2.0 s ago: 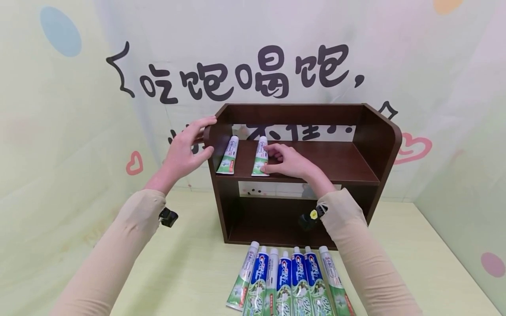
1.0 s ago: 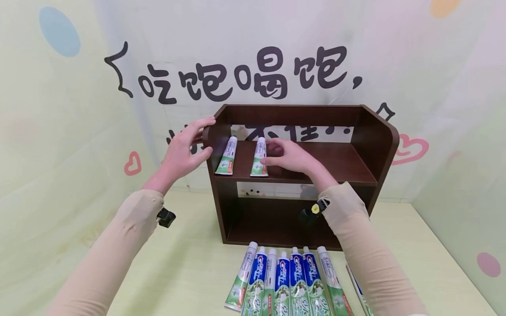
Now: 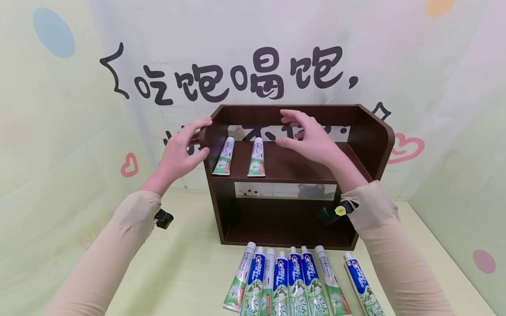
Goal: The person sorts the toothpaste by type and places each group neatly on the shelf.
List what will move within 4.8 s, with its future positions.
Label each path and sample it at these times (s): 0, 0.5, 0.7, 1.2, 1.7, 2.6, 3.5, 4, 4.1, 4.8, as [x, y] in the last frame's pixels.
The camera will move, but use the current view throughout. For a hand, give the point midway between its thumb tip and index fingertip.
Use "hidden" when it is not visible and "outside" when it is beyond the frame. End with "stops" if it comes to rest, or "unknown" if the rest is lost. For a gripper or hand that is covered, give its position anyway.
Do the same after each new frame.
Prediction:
right hand: [270, 127] [284, 130] [290, 138] [301, 174] [303, 202] [309, 230] [313, 252] [312, 253] [313, 254] [312, 265]

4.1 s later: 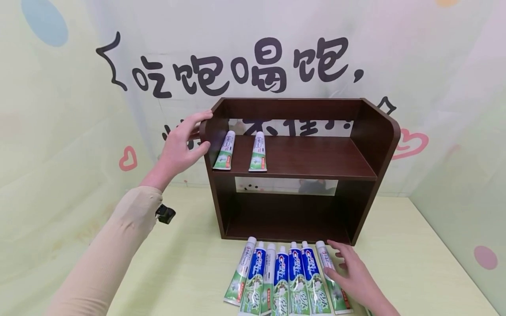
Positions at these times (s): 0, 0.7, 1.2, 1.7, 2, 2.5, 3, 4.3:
white and green toothpaste tube: [332, 278] [329, 279] [329, 278] [327, 278] [327, 277] [326, 279] [326, 279] [327, 266]
right hand: [316, 252] [314, 263] [312, 264] [312, 263] [312, 264] [312, 264] [312, 264] [312, 250]

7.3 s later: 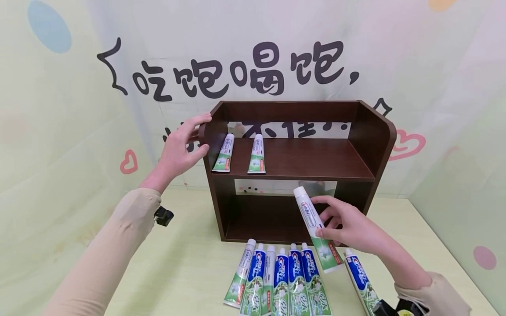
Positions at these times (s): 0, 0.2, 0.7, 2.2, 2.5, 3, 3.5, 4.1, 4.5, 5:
white and green toothpaste tube: [317, 230] [315, 222] [311, 189] [290, 146] [290, 147] [290, 147] [288, 149] [289, 153] stops
right hand: [302, 215] [302, 207] [300, 177] [283, 137] [283, 133] [279, 140] [278, 145] [279, 150] stops

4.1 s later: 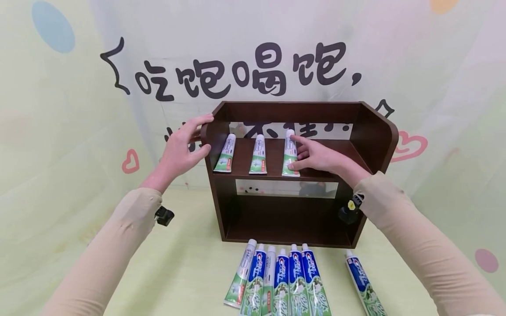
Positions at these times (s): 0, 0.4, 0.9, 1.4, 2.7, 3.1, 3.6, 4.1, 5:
right hand: [281, 151] [281, 152] [281, 153] [281, 153] [281, 155] [282, 155] [282, 156] [281, 156] [290, 145]

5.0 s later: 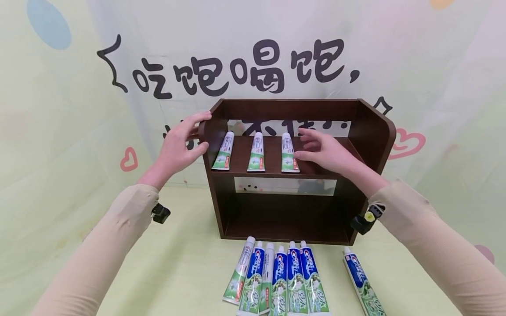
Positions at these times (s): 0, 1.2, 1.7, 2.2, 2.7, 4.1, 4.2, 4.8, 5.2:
right hand: [288, 143] [292, 152] [285, 168] [272, 188] [264, 202] [259, 231] [259, 232] [257, 244] [256, 250]

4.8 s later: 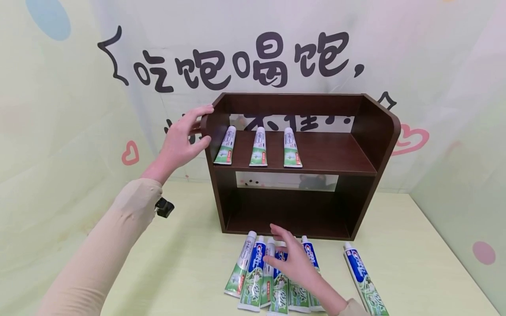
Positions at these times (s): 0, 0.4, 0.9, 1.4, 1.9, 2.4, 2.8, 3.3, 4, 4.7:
blue and green Crest toothpaste tube: [280, 280] [280, 280] [280, 280] [282, 280] [284, 279] [291, 277] stops
blue and green Crest toothpaste tube: [297, 277] [297, 277] [297, 277] [300, 273] [301, 274] [306, 273] stops
blue and green Crest toothpaste tube: [313, 274] [313, 274] [313, 274] [316, 272] [318, 273] [322, 270] stops
right hand: [259, 239] [258, 245] [259, 254] [262, 265] [265, 266] [272, 261] [274, 260] [270, 261] [260, 265] [256, 262]

